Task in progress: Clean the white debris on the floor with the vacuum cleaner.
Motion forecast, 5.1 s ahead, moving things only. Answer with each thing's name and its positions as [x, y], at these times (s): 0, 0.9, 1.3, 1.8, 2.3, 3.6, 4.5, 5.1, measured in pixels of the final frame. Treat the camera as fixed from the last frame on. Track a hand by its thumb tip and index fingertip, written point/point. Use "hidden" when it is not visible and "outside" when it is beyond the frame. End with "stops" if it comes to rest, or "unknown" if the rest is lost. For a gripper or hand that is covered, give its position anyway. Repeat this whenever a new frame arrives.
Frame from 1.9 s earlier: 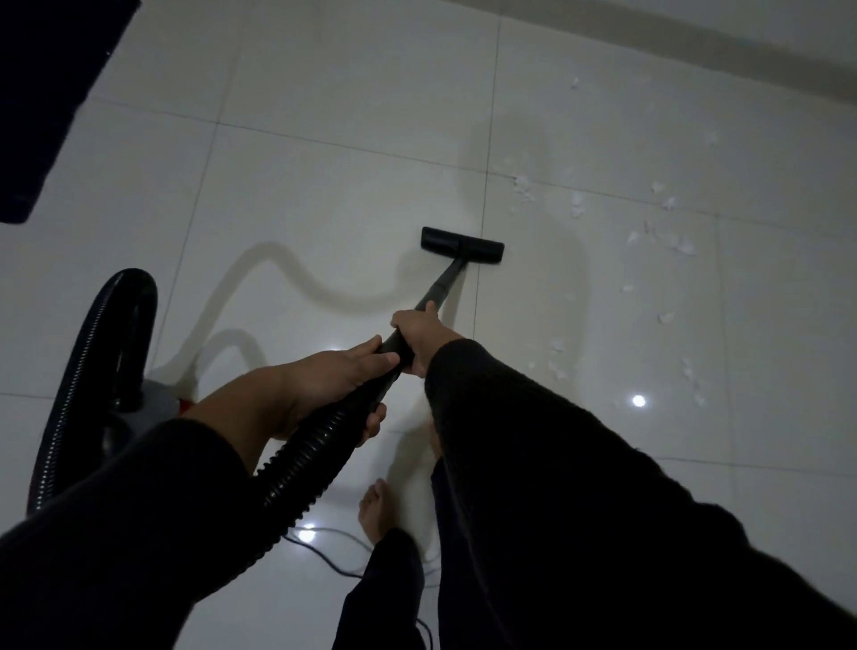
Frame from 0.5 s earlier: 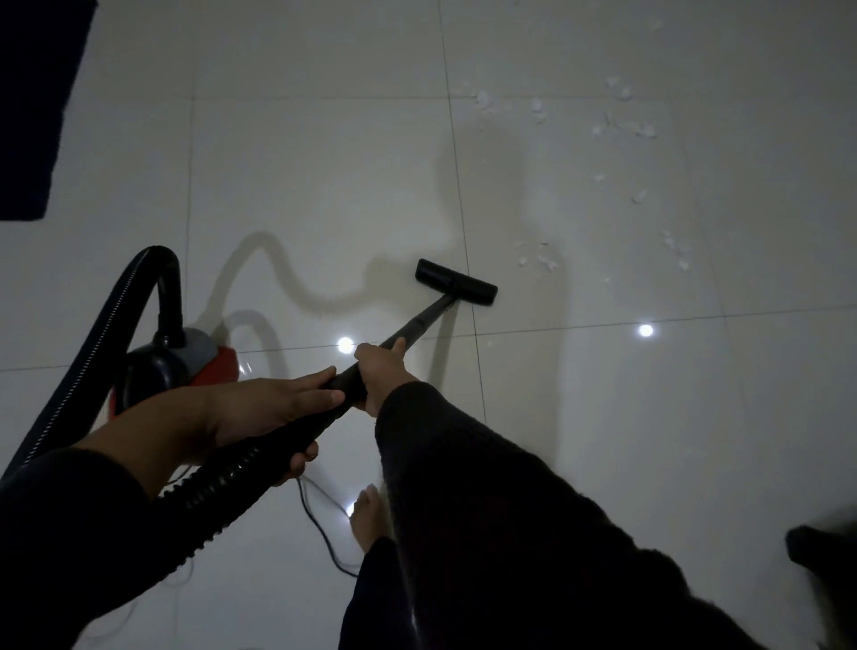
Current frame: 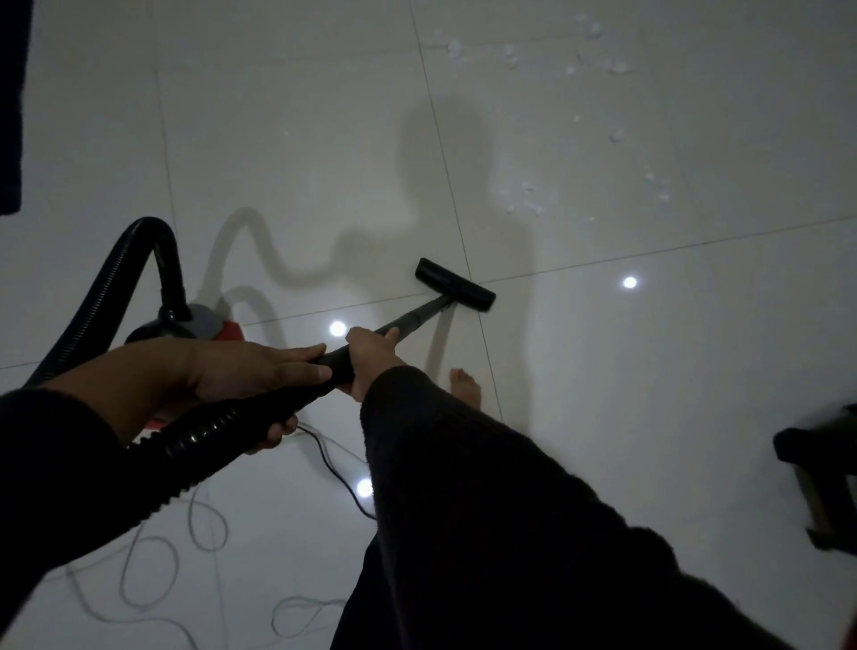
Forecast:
black vacuum wand with hose and floor nozzle: [359, 355] [530, 278] [566, 235] [560, 196] [527, 124] outside outside outside
left hand: [340, 372]/[337, 361] [554, 290]/[530, 273] [602, 238]/[572, 226] [592, 193]/[566, 184] [554, 110]/[524, 108] outside outside outside
right hand: [344, 342]/[393, 328] [507, 275]/[528, 253] [541, 238]/[554, 216] [536, 199]/[547, 179] [505, 128]/[517, 111] outside outside outside

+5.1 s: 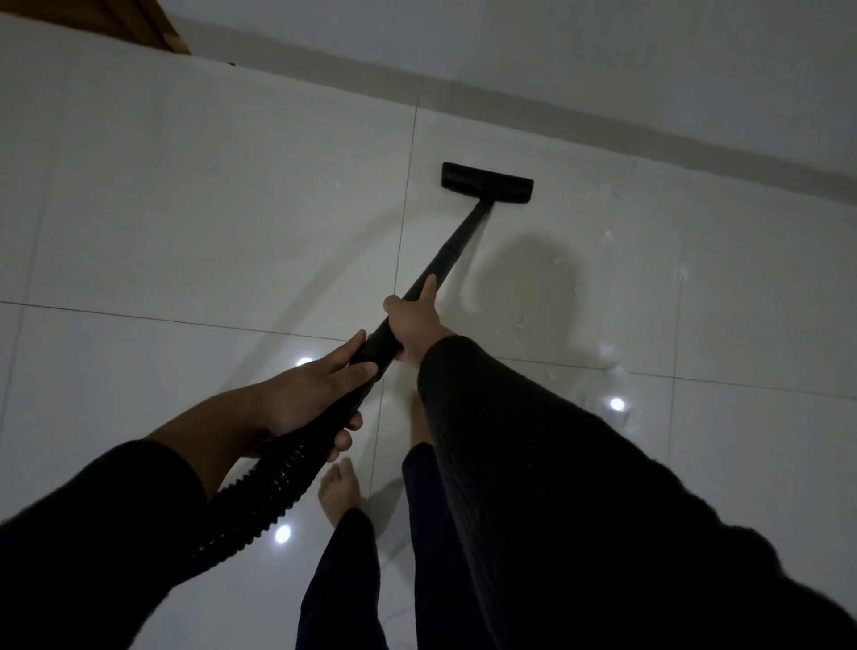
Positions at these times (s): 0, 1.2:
black vacuum wand with hose and floor nozzle: [396, 328] [497, 268]
left hand: [378, 363]/[369, 322] [502, 286]/[481, 257]
right hand: [384, 308]/[429, 278] [477, 251]/[521, 232]

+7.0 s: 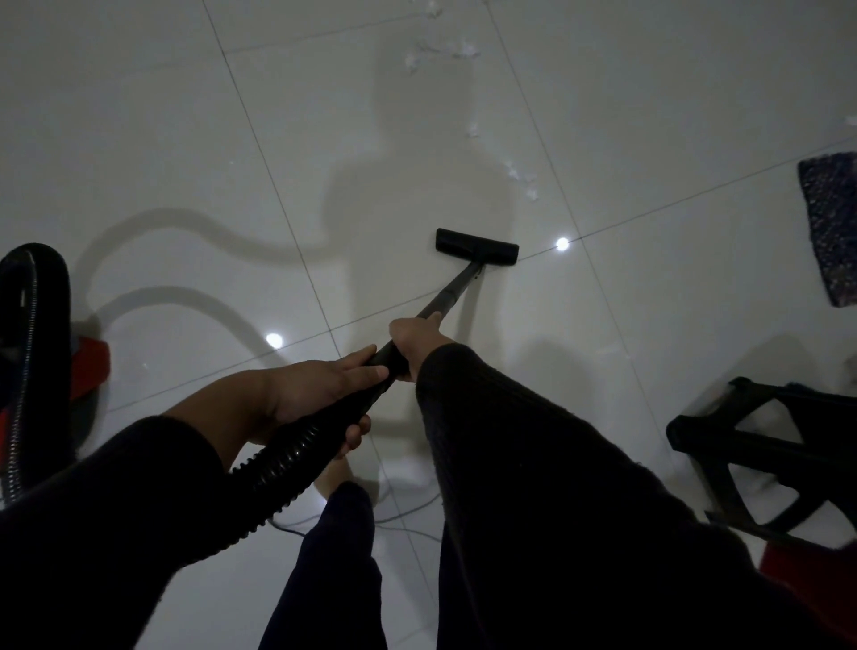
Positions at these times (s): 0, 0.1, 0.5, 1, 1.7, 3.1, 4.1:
black vacuum wand with hose and floor nozzle: [404, 346] [429, 333] [509, 288] [515, 238] [490, 189] [452, 62] outside
left hand: [389, 372]/[384, 340] [422, 355]/[412, 325] [526, 297]/[502, 278] [535, 242]/[505, 228] [506, 183]/[481, 176] [466, 38]/[446, 32] outside

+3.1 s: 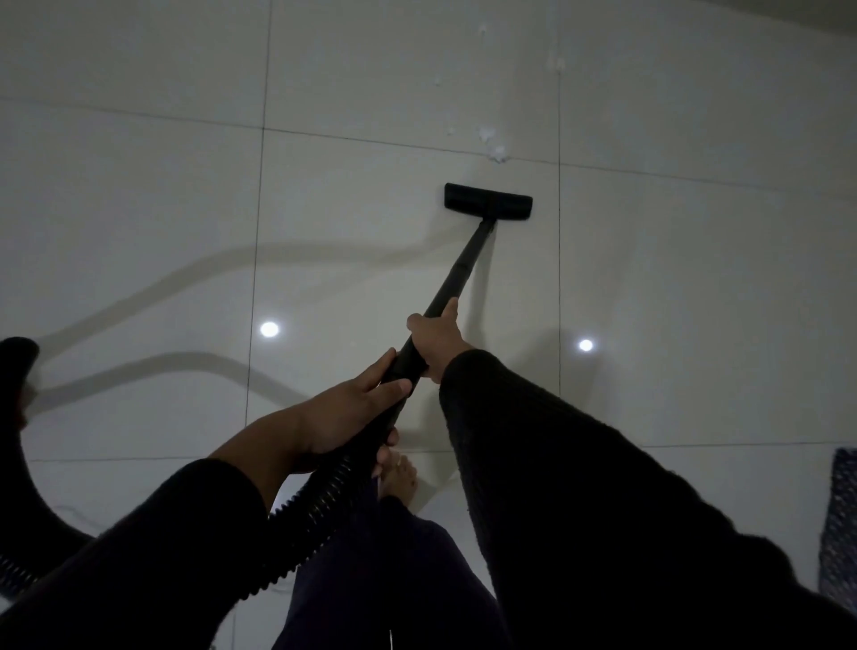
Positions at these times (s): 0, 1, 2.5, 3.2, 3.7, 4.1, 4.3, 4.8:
black vacuum wand with hose and floor nozzle: [420, 343] [403, 168] outside outside outside outside outside [497, 32]
left hand: [411, 383]/[408, 338] [390, 160]/[380, 147] outside outside outside outside outside outside
right hand: [408, 324]/[453, 298] [389, 165]/[435, 153] outside outside outside outside outside [480, 45]/[521, 49]

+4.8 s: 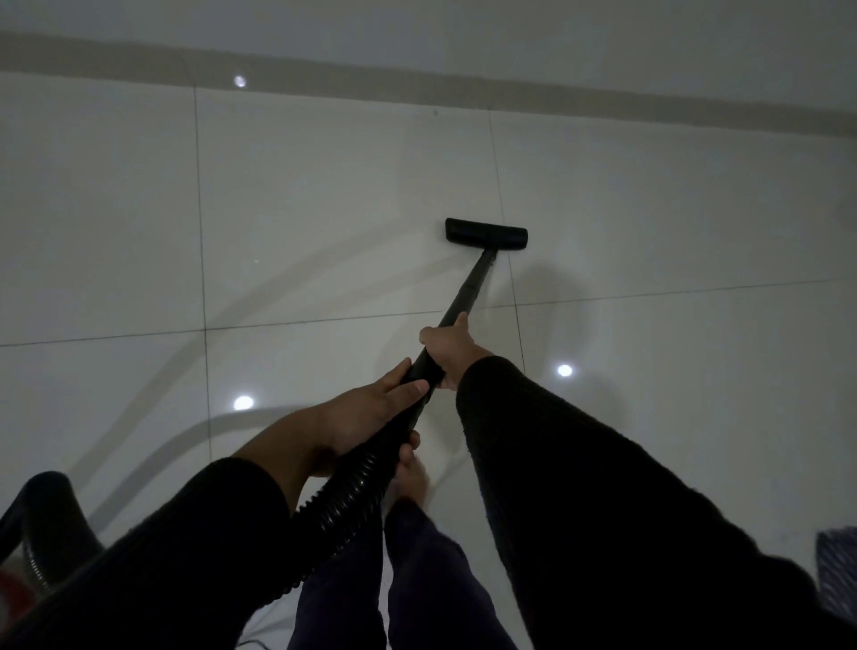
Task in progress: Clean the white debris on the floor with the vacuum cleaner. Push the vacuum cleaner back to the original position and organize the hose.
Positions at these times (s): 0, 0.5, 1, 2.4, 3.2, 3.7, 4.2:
black vacuum wand with hose and floor nozzle: [437, 357] [464, 469] [480, 619] outside outside outside outside
left hand: [429, 384]/[414, 350] [472, 532]/[452, 475] outside/[469, 645] outside outside outside outside
right hand: [420, 340]/[463, 314] [442, 438]/[481, 406] [456, 572]/[500, 524] outside outside outside outside

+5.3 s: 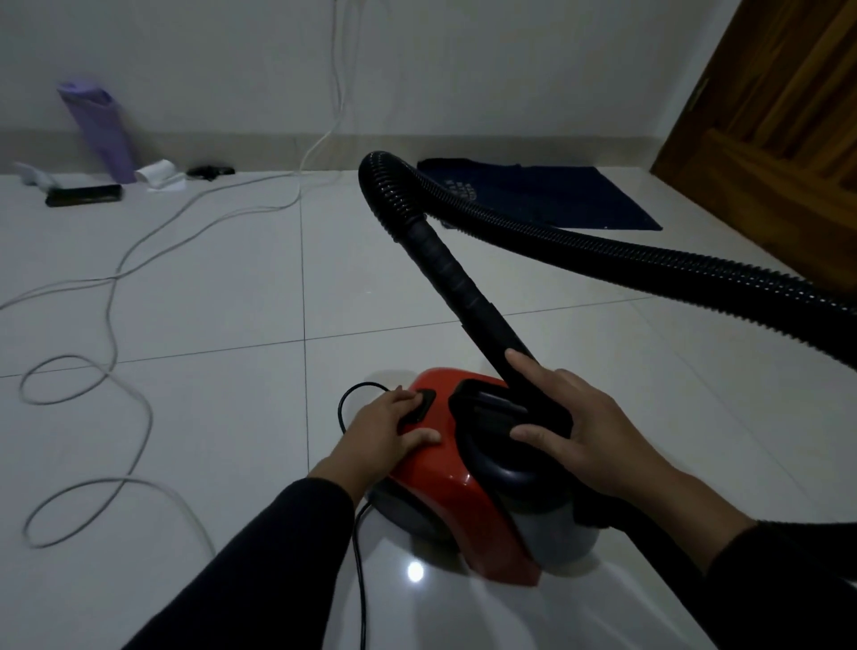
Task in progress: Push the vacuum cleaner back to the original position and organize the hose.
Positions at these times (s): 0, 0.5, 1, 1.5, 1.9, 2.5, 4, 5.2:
black vacuum wand with hose and floor nozzle: [516, 362] [515, 363] [559, 356] [701, 296] outside outside [504, 38] [495, 106]
red and black vacuum canister: [475, 469] [475, 469] [491, 473] [509, 471] [649, 265] outside [487, 119] [495, 153]
left hand: [440, 428]/[421, 388] [451, 427]/[427, 385] [527, 412]/[538, 377] [562, 406]/[571, 368] [807, 41]/[707, 113] outside [505, 90]/[500, 85] [490, 124]/[483, 113]
right hand: [509, 426]/[513, 348] [510, 426]/[515, 350] [544, 406]/[555, 332] [657, 337]/[710, 245] outside outside [513, 59]/[498, 27] [499, 120]/[488, 97]

